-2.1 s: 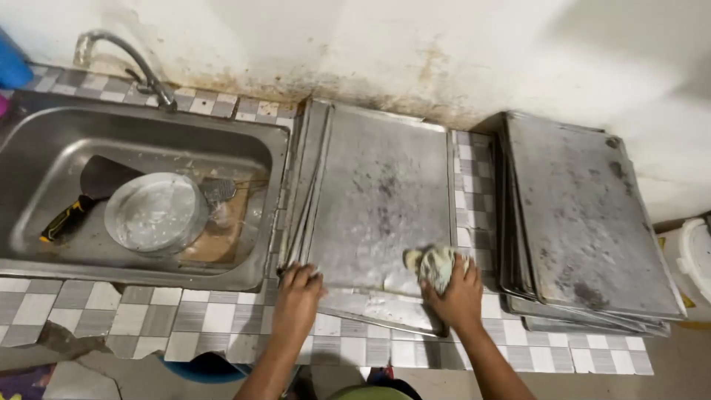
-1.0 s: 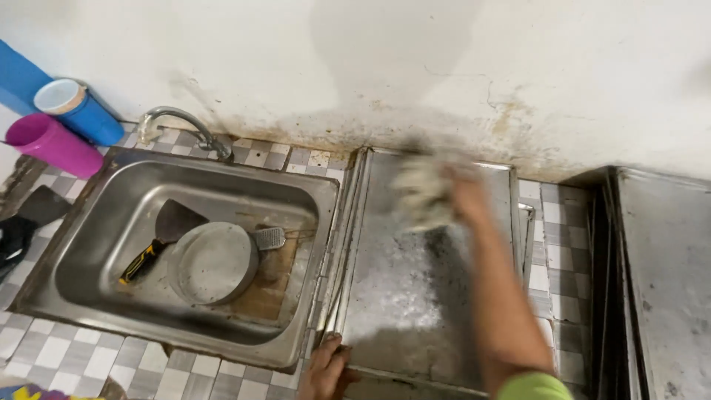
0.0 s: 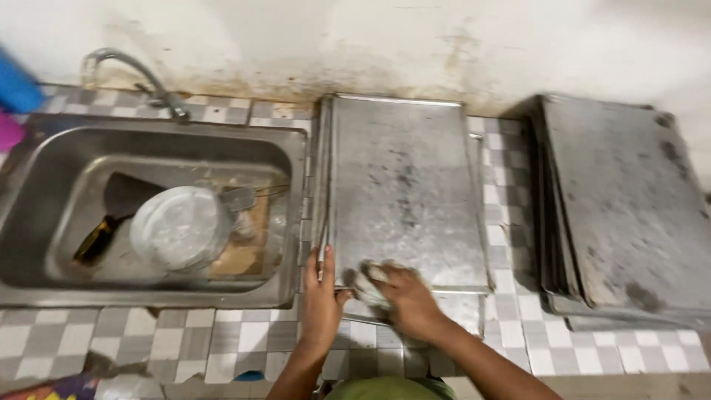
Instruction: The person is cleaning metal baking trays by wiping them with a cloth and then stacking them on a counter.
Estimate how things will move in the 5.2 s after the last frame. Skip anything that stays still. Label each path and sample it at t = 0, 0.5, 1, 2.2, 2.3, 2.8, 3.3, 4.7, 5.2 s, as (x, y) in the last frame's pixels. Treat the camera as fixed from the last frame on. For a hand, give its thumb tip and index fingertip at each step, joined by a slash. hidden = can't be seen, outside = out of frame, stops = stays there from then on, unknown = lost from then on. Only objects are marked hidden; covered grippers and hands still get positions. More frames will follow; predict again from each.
crumpled pale cloth: (375, 286) (452, 180) (396, 179) (359, 270) (394, 294) (484, 327) (478, 266) (503, 254) (551, 355)
dark-speckled metal baking tray: (408, 194) (404, 201) (404, 197) (429, 209) (429, 208) (424, 204) (384, 200) (371, 235) (570, 204)
left hand: (350, 290)/(328, 248) (348, 290)/(341, 249) (349, 287)/(338, 251) (340, 278)/(334, 256) (341, 275)/(331, 254) (350, 268)/(325, 250) (373, 299)/(368, 302) (368, 380)/(355, 355) (571, 304)/(561, 305)
right hand: (374, 309)/(366, 273) (459, 188)/(461, 162) (410, 191)/(405, 169) (365, 273)/(363, 265) (396, 303)/(394, 284) (475, 333)/(491, 310) (471, 280)/(480, 258) (513, 277)/(497, 253) (514, 370)/(506, 356)

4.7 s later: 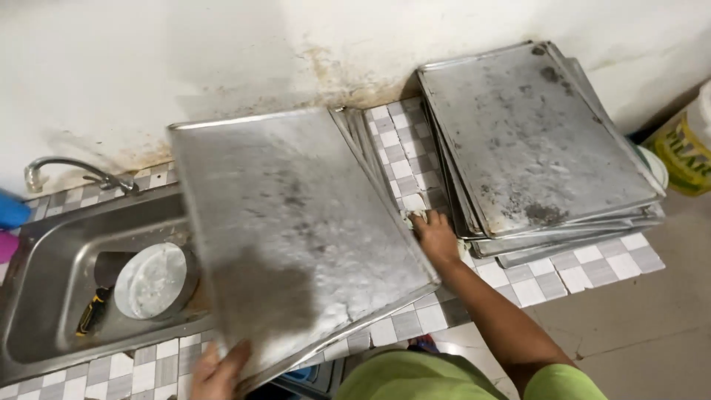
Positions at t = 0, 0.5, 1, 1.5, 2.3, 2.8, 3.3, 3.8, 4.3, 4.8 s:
crumpled pale cloth: (418, 213) (454, 287) (407, 300) (326, 236) (261, 138) (338, 130) (249, 225) (368, 238) (278, 260) (358, 188)
dark-speckled metal baking tray: (294, 233) (486, 150) (527, 152) stops
metal baking tray with dark patches: (275, 174) (275, 174) (275, 174) (275, 174) (315, 188) (307, 193) (297, 192) (301, 195) (308, 190) (313, 194)
left hand: (246, 340)/(247, 327) (445, 234)/(438, 238) (355, 271)/(340, 244) (277, 301)/(240, 273) (286, 295)/(247, 267) (281, 291)/(247, 264) (254, 288)/(235, 260) (273, 295)/(238, 261) (276, 294)/(240, 257) (282, 295)/(245, 261)
right hand: (432, 231)/(414, 215) (424, 311)/(415, 300) (419, 296)/(415, 263) (322, 258)/(335, 225) (257, 141)/(262, 133) (322, 136)/(347, 120) (238, 247)/(223, 226) (376, 244)/(368, 223) (276, 285)/(267, 259) (339, 186)/(341, 177)

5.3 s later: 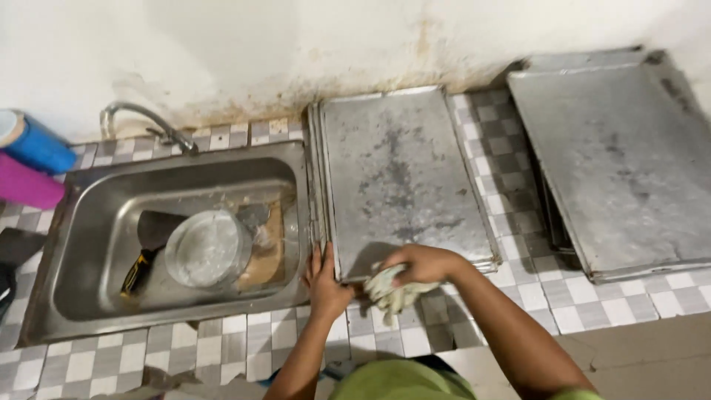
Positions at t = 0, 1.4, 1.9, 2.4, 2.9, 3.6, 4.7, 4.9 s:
crumpled pale cloth: (391, 291) (547, 312) outside (514, 234) (419, 129) (274, 142) (331, 156) (345, 223)
metal baking tray with dark patches: (400, 183) (421, 184) (612, 181) (625, 161) stops
left hand: (352, 286)/(330, 243) (363, 256)/(356, 242) (554, 267)/(550, 248) (352, 265)/(323, 236) (339, 251)/(318, 236) (333, 248)/(318, 234) (336, 253)/(318, 237) (330, 259)/(318, 240)
right hand: (393, 284)/(380, 276) (568, 322)/(553, 294) outside (534, 243)/(560, 213) (418, 135)/(430, 109) (284, 137)/(267, 123) (327, 164)/(320, 155) (339, 238)/(324, 228)

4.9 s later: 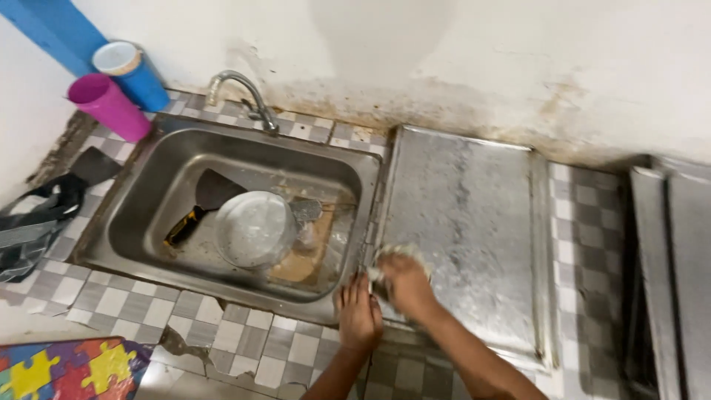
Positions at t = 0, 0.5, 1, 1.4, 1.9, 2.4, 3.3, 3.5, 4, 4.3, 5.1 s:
crumpled pale cloth: (400, 267) (500, 312) (437, 185) (395, 308) (504, 324) (504, 336) outside hidden outside outside outside
metal baking tray with dark streak and browned underside: (458, 239) (455, 237) (457, 229) (457, 234) (452, 233) (451, 231) (581, 313) (537, 352) (489, 205) outside outside
left hand: (373, 300)/(366, 275) (373, 304)/(369, 274) (369, 297)/(370, 266) (366, 306)/(363, 269) (374, 298)/(364, 291) (367, 290)/(360, 293) (341, 280)/(331, 238) (344, 311)/(351, 283) (381, 330)/(382, 340) outside (565, 356)/(556, 313)
right hand: (388, 280)/(376, 264) (512, 311)/(504, 302) (423, 188)/(425, 184) (380, 316)/(379, 306) (509, 333)/(514, 323) (512, 342)/(518, 324) outside unknown

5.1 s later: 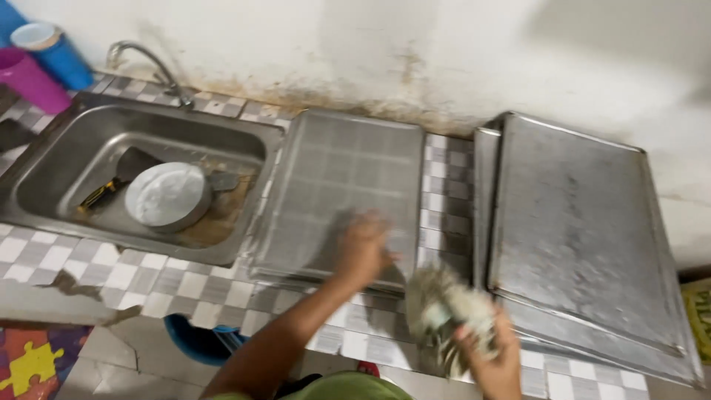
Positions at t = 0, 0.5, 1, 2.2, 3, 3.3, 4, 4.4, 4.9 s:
crumpled pale cloth: (447, 317) (382, 226) (380, 120) (286, 225) (346, 242) (360, 246) (407, 275) (433, 189) (378, 247)
shiny baking tray with pale stripes: (344, 194) (344, 194) (346, 187) (348, 185) (351, 185) (354, 185) (352, 188) (362, 174) (357, 178)
left hand: (400, 261)/(393, 226) (274, 272)/(265, 241) (275, 265)/(270, 233) (267, 263)/(261, 228) (275, 262)/(275, 245) (281, 260)/(281, 243) (297, 250)/(279, 225) (315, 246)/(300, 212) (309, 243)/(297, 211)
right hand: (461, 333)/(478, 301) (367, 238)/(400, 219) (369, 126)/(388, 112) (265, 242)/(264, 228) (357, 262)/(359, 246) (350, 268)/(349, 244) (389, 298)/(402, 273) (422, 202)/(431, 184) (357, 279)/(357, 264)

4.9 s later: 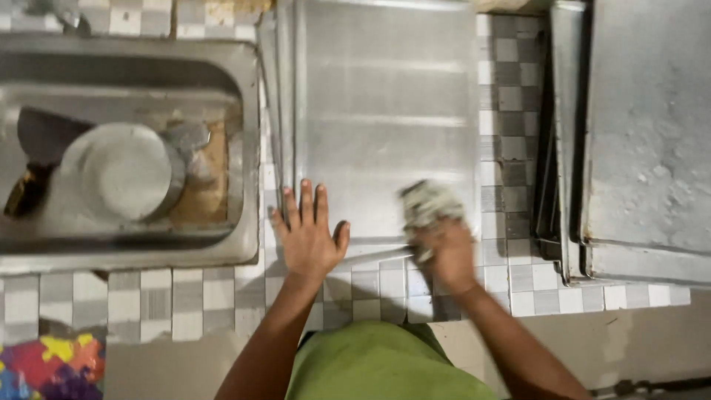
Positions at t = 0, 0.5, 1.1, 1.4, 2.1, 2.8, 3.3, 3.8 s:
crumpled pale cloth: (430, 209) (433, 199) (480, 221) (485, 159) (373, 117) (348, 163) (471, 175) (300, 316)
shiny baking tray with pale stripes: (387, 120) (381, 129) (371, 133) (368, 112) (385, 105) (377, 121) (376, 143) (395, 252)
left hand: (347, 227)/(321, 189) (348, 228)/(320, 191) (344, 232)/(318, 193) (344, 227)/(318, 189) (347, 223)/(318, 187) (329, 228)/(314, 195) (300, 207)/(286, 195) (244, 258)/(274, 240)
right hand: (411, 252)/(407, 234) (427, 239)/(422, 219) (471, 254)/(473, 236) (479, 171)/(480, 156) (363, 126)/(357, 117) (343, 216)/(329, 198) (452, 186)/(458, 176) (279, 369)/(261, 341)

